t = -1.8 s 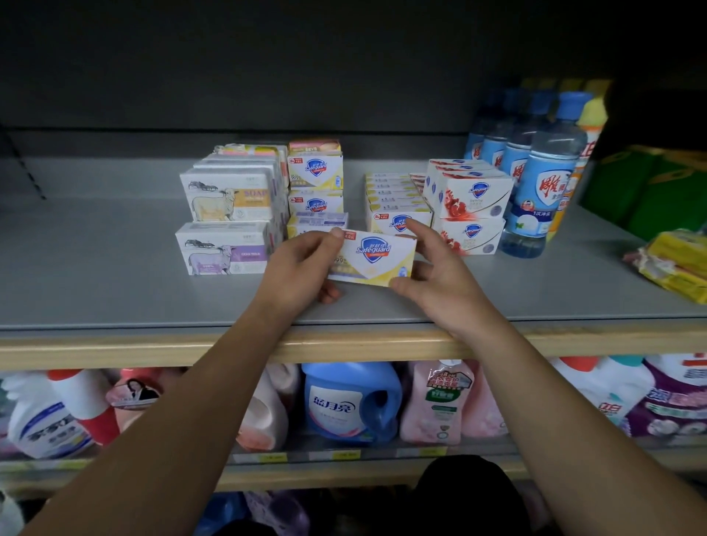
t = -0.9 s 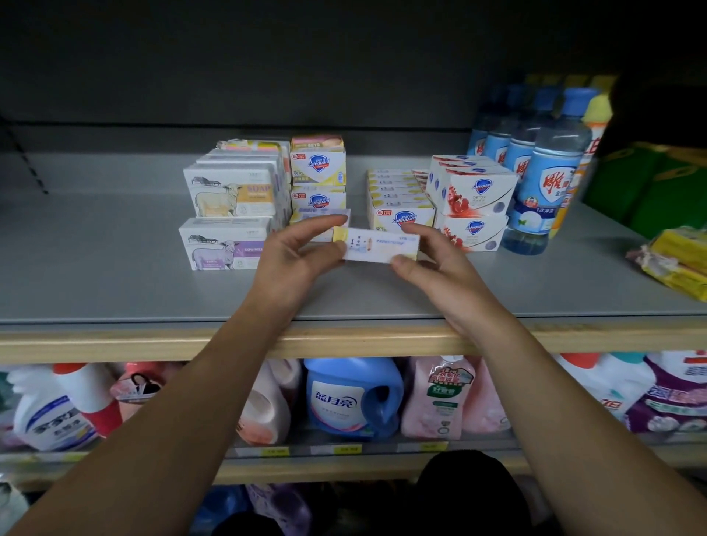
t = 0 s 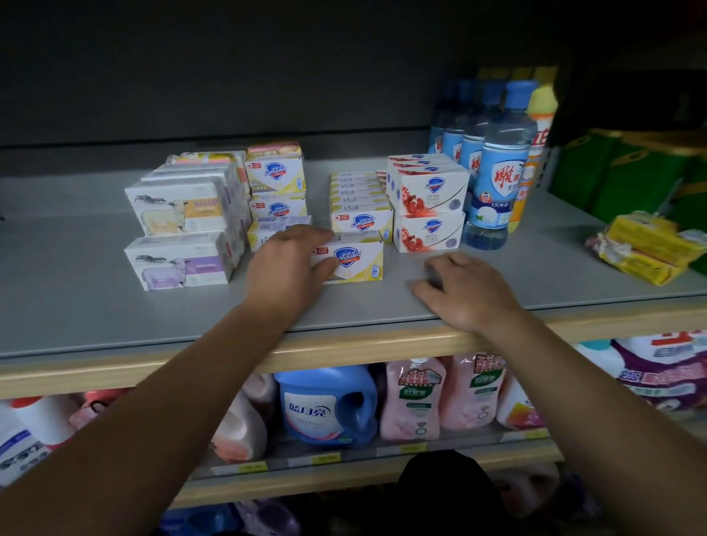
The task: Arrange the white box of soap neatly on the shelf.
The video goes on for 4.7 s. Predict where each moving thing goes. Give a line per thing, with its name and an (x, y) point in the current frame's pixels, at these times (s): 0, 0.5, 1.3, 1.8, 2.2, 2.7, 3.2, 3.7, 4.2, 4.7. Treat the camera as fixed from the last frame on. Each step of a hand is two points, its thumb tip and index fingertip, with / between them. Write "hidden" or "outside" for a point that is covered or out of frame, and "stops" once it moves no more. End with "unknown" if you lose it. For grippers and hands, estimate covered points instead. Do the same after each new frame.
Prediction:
white and yellow Safeguard soap box: (347, 259) (367, 234) stops
white and yellow Safeguard soap box: (272, 232) (272, 232) (272, 232) (272, 232) (262, 236) (256, 267) (281, 269) (268, 268) (275, 256) (265, 263)
left hand: (332, 259)/(328, 232) (353, 234)/(349, 213) (341, 234)/(337, 206) (181, 264)/(170, 240) (191, 272)/(177, 246) (188, 271)/(175, 242) (262, 273)/(256, 239) (226, 238)/(250, 271) (241, 257)/(239, 234) (225, 247)/(233, 240)
right hand: (412, 278)/(428, 268) (413, 279)/(426, 262) (410, 278)/(424, 262) (289, 263)/(287, 237) (267, 252)/(270, 220) (265, 276)/(258, 250) (298, 246)/(281, 258) (295, 268)/(305, 246) (306, 257)/(306, 235) (296, 262)/(290, 246)

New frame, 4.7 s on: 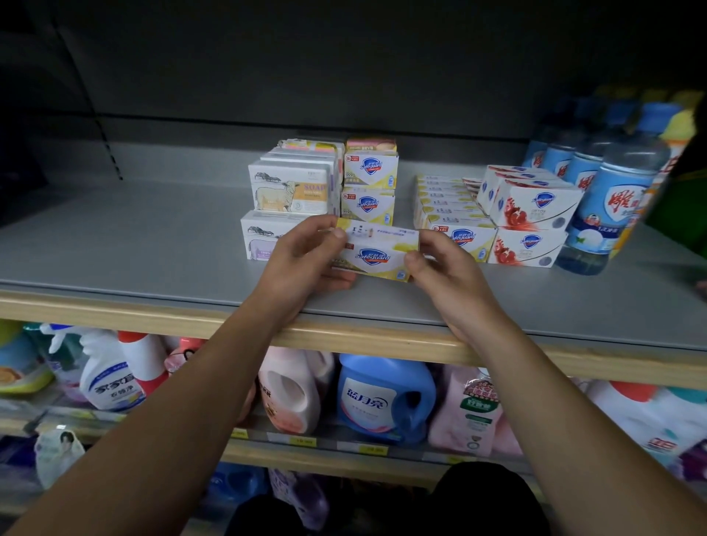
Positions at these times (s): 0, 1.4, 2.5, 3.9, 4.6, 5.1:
white and yellow Safeguard soap box: (376, 251) (399, 235) (449, 171) (444, 167) stops
left hand: (339, 231)/(344, 225) (382, 230)/(374, 206) (449, 168)/(452, 147) (446, 163)/(445, 147) (332, 154)/(322, 138) (297, 187)/(284, 167)
right hand: (404, 255)/(399, 239) (508, 222)/(531, 193) (510, 196)/(519, 180) (508, 196)/(516, 180) (421, 198)/(432, 174) (360, 207)/(367, 181)

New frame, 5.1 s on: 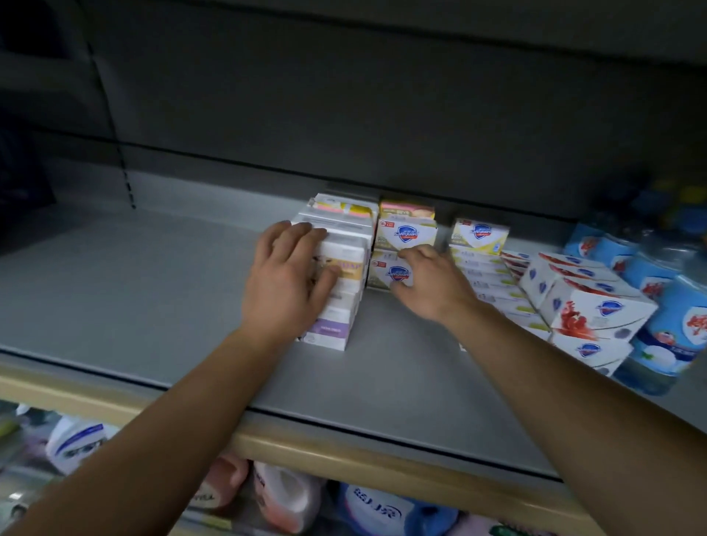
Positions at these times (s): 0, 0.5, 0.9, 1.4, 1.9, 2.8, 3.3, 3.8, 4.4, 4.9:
white and yellow Safeguard soap box: (393, 273) (394, 285) (411, 304) (456, 373) (461, 370) (462, 361) (465, 367) (458, 383) (467, 298) (489, 252)
left hand: (330, 263)/(317, 235) (328, 261)/(319, 234) (329, 266)/(319, 236) (437, 411)/(441, 329) (439, 351)/(423, 373) (416, 339)/(433, 313) (427, 374)/(460, 326) (441, 393)/(444, 347) (452, 304)/(448, 261) (481, 245)/(481, 219)
right hand: (393, 280)/(402, 250) (398, 285)/(403, 259) (427, 288)/(420, 273) (479, 355)/(478, 347) (490, 382)/(482, 376) (500, 368)/(502, 343) (470, 399)/(487, 345) (482, 391)/(497, 340) (581, 291)/(600, 263) (557, 294)/(571, 270)

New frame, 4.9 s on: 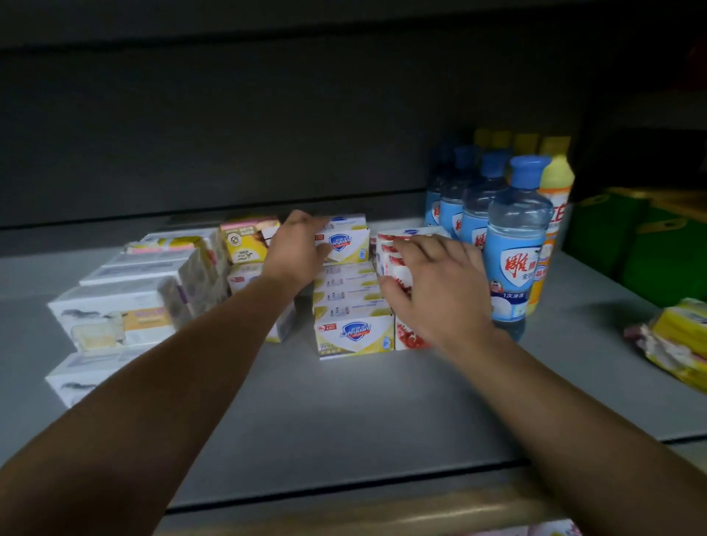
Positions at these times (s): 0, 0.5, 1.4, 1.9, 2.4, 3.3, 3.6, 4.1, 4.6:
white and yellow Safeguard soap box: (341, 244) (342, 234) stops
white and yellow Safeguard soap box: (281, 322) (281, 322) (249, 318) (253, 346) (257, 384) (247, 379) (254, 377) (252, 368) (258, 389)
left hand: (327, 241)/(323, 214) (331, 230)/(325, 214) (127, 383)/(133, 361) (130, 372)/(138, 357) (155, 401)/(154, 360) (178, 404)/(198, 391) (199, 415)/(202, 374) (189, 396)/(194, 362) (199, 416)/(199, 393)
right hand: (386, 273)/(404, 243) (387, 273)/(403, 247) (232, 351)/(234, 306) (227, 392)/(228, 347) (238, 419)/(226, 406) (250, 391)/(265, 422) (248, 393)/(260, 374) (269, 396)/(276, 352) (258, 417)/(253, 383)

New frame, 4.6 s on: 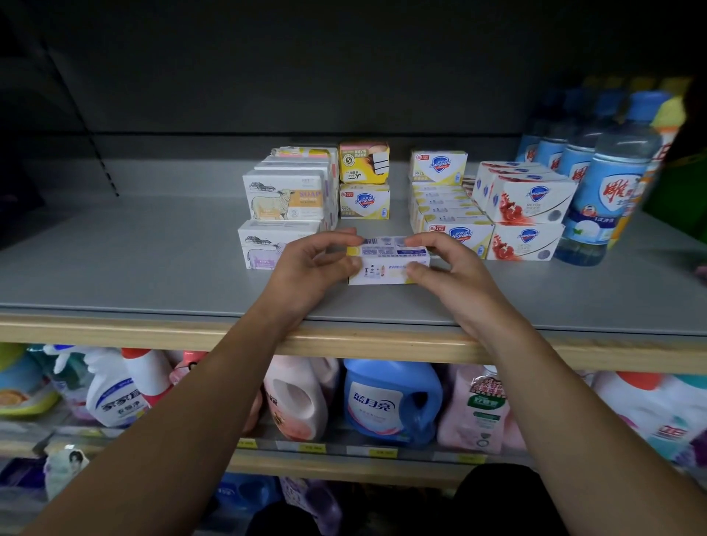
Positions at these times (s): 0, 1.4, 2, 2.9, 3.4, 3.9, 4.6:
white and yellow Safeguard soap box: (388, 261) (425, 189) (441, 174) stops
left hand: (359, 262)/(364, 243) (411, 180)/(405, 162) (430, 164)/(428, 151) (426, 153)/(423, 134) (287, 223)/(283, 216) (289, 243)/(283, 224) (289, 240)/(282, 223)
right hand: (402, 268)/(402, 242) (503, 178)/(519, 156) (500, 188)/(512, 173) (491, 184)/(509, 164) (381, 214)/(388, 189) (346, 206)/(355, 181) (366, 190)/(371, 167)

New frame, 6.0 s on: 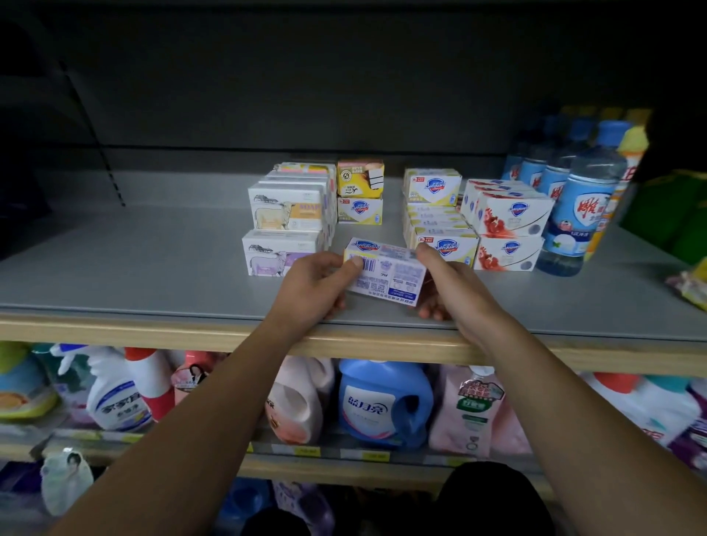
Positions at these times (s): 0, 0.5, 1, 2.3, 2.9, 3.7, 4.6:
white and yellow Safeguard soap box: (384, 272) (383, 274) (381, 274) (409, 210) (436, 196) (437, 194) hidden
left hand: (359, 255)/(355, 280) (360, 265)/(355, 253) (360, 274)/(361, 257) (396, 202)/(387, 186) (425, 185)/(426, 172) (434, 185)/(426, 158) (304, 191)/(293, 182)
right hand: (416, 247)/(401, 287) (410, 268)/(407, 255) (410, 294)/(407, 267) (488, 194)/(505, 174) (483, 207)/(497, 184) (481, 201)/(495, 181) (356, 178)/(360, 156)

